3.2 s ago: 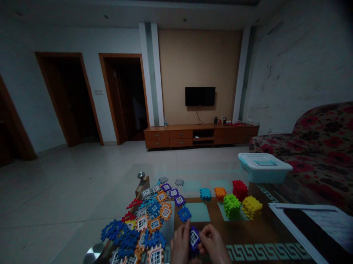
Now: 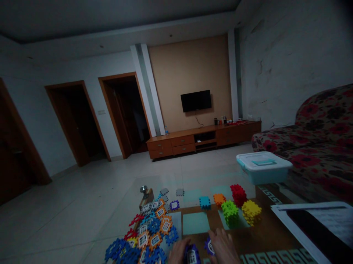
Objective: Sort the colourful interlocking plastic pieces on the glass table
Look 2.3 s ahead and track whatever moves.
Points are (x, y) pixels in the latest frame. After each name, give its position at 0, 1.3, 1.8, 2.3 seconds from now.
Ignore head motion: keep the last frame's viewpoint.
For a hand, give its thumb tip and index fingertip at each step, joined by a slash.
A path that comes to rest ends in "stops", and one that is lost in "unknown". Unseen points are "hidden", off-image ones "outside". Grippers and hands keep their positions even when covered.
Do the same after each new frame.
purple window piece: (210, 246) (194, 249) hidden hidden
purple window piece: (174, 205) (171, 221) (185, 246) (195, 255)
left hand: outside/(191, 241) (168, 229)/(173, 207) outside/(186, 226) outside/(193, 233)
right hand: (220, 259)/(208, 236) (202, 258)/(188, 232) (210, 255)/(193, 232) (213, 252)/(196, 235)

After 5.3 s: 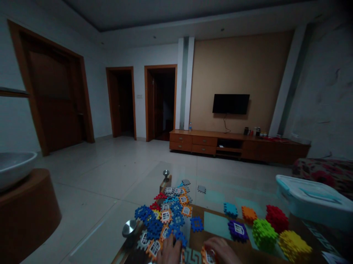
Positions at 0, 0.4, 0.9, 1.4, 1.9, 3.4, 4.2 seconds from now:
orange window piece: (186, 210) (186, 210) (185, 212) (201, 228) (204, 232) (209, 240) (204, 256)
orange window piece: hidden hidden (180, 238) (183, 239) (183, 239) (205, 259) hidden
orange window piece: (155, 249) (155, 249) (155, 249) (155, 249) (155, 249) hidden (179, 247)
left hand: outside/(181, 246) (174, 260)/(183, 241) (174, 239)/(181, 233) (174, 252)/(184, 233) (179, 253)/(184, 234) (167, 247)/(168, 237) (178, 256)/(176, 244)

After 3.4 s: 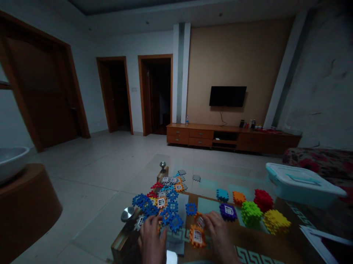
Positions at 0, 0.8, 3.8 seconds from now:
orange window piece: (200, 221) (197, 234) hidden
orange window piece: (161, 202) (161, 202) (199, 223)
left hand: (162, 228)/(163, 220) (172, 235)/(171, 226) (159, 223)/(162, 211)
right hand: (204, 214)/(200, 225) (199, 251)/(191, 223) (195, 234)/(192, 215)

